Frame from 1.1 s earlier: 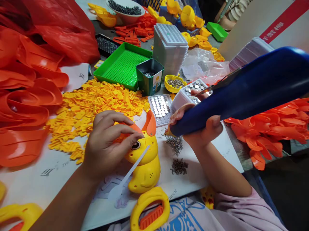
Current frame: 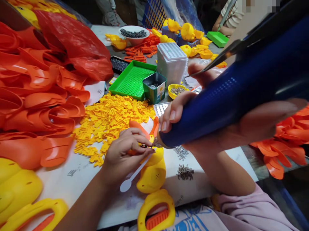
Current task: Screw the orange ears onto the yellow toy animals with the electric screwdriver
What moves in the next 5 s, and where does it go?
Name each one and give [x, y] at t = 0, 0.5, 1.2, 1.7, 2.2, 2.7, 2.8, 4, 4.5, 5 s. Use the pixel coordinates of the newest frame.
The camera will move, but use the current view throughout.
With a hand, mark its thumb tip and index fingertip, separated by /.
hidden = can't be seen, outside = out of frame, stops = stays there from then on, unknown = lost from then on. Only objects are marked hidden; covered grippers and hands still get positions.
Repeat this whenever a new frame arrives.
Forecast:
blue electric screwdriver: hidden [200, 108] hidden [202, 90] [198, 96] [211, 85] [215, 80] [220, 107] [251, 106] [268, 106]
yellow toy duck with orange ears: [153, 172] [148, 174] [149, 171] [149, 171] [149, 170] [151, 170] [151, 169] [151, 172] [142, 178] [129, 181]
left hand: [150, 150]/[140, 157] [152, 148]/[142, 157] [145, 138]/[135, 146] [148, 140]/[136, 145] [150, 138]/[138, 146] [150, 137]/[136, 146] [149, 137]/[136, 145] [152, 138]/[137, 142] [105, 137]/[94, 141] [99, 117]/[102, 134]

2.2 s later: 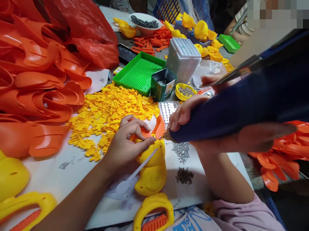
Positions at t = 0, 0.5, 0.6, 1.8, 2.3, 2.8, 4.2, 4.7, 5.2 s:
blue electric screwdriver: [246, 103] hidden hidden [240, 116] [280, 120] [306, 123] hidden [241, 124] [236, 123]
yellow toy duck with orange ears: [152, 171] [153, 171] [153, 170] [154, 174] [148, 182] [128, 180] [145, 179] stops
left hand: [155, 137]/[141, 144] [154, 136]/[139, 143] [154, 135]/[139, 143] [157, 138]/[142, 140] [115, 135]/[98, 136] [102, 107]/[104, 127] [140, 126]/[125, 139] stops

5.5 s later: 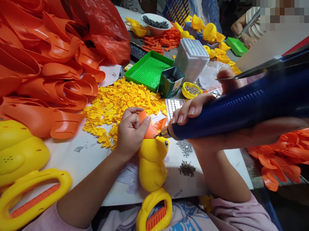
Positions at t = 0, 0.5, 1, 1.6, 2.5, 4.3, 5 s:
blue electric screwdriver: [244, 106] [239, 108] [246, 114] [272, 115] [266, 113] [271, 128] [271, 123]
yellow toy duck with orange ears: [153, 168] [153, 169] [153, 171] [155, 164] [160, 162] [158, 167] [157, 165]
left hand: [148, 118]/[136, 131] [147, 119]/[136, 133] [148, 120]/[136, 135] [147, 118]/[136, 132] [153, 138]/[148, 147] [168, 151]/[172, 147] [167, 143]/[164, 146]

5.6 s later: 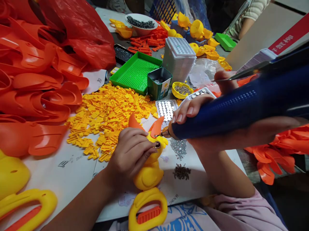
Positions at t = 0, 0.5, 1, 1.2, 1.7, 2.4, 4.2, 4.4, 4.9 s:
yellow toy duck with orange ears: [149, 171] [149, 171] [154, 171] [153, 171] [151, 172] [152, 169] outside hidden hidden
left hand: [151, 148]/[155, 148] [152, 152]/[160, 152] [156, 153]/[161, 156] [155, 153]/[162, 155] [155, 153]/[160, 156] [151, 121]/[134, 138] [212, 173]/[247, 195] [202, 167]/[236, 188] [192, 168]/[230, 194]

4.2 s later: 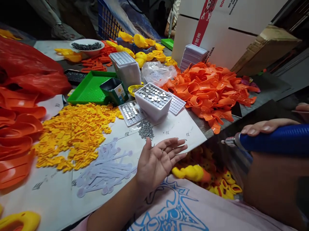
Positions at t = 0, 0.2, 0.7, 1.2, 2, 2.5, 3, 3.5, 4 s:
blue electric screwdriver: hidden [264, 137] [212, 115] [191, 111] [175, 104] [161, 115] [161, 110] [165, 107] [145, 63]
yellow toy duck with orange ears: [1, 210] [1, 210] [1, 210] [1, 210] [1, 210] outside outside [84, 162] [121, 157]
left hand: [150, 134]/[176, 139] [151, 137]/[177, 140] [147, 141]/[173, 145] [146, 146]/[155, 146] [143, 158]/[145, 151] [3, 192]/outside outside [88, 165]/[68, 156] [130, 164]/[120, 148]

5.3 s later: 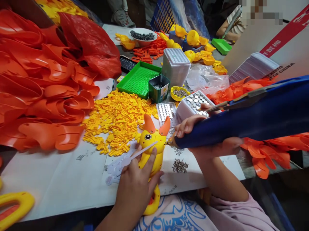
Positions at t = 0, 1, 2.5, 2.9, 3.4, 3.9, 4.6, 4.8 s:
blue electric screwdriver: [249, 117] [277, 123] [265, 128] [267, 126] [265, 125] [250, 124] [241, 121] [245, 121]
yellow toy duck with orange ears: [152, 159] [169, 160] [170, 157] [176, 152] [171, 158] [171, 154] [168, 151] [169, 152]
left hand: [155, 171]/[153, 151] [162, 148]/[160, 153] [159, 147]/[164, 148] [144, 130]/[146, 120] [153, 130]/[151, 120] [154, 132]/[152, 123] stops
right hand: [240, 140]/[206, 122] [255, 150]/[214, 125] [268, 156]/[219, 134] [267, 155]/[226, 115] [264, 148]/[239, 111] [258, 149]/[218, 114] [232, 149]/[200, 127] [229, 150]/[199, 132]

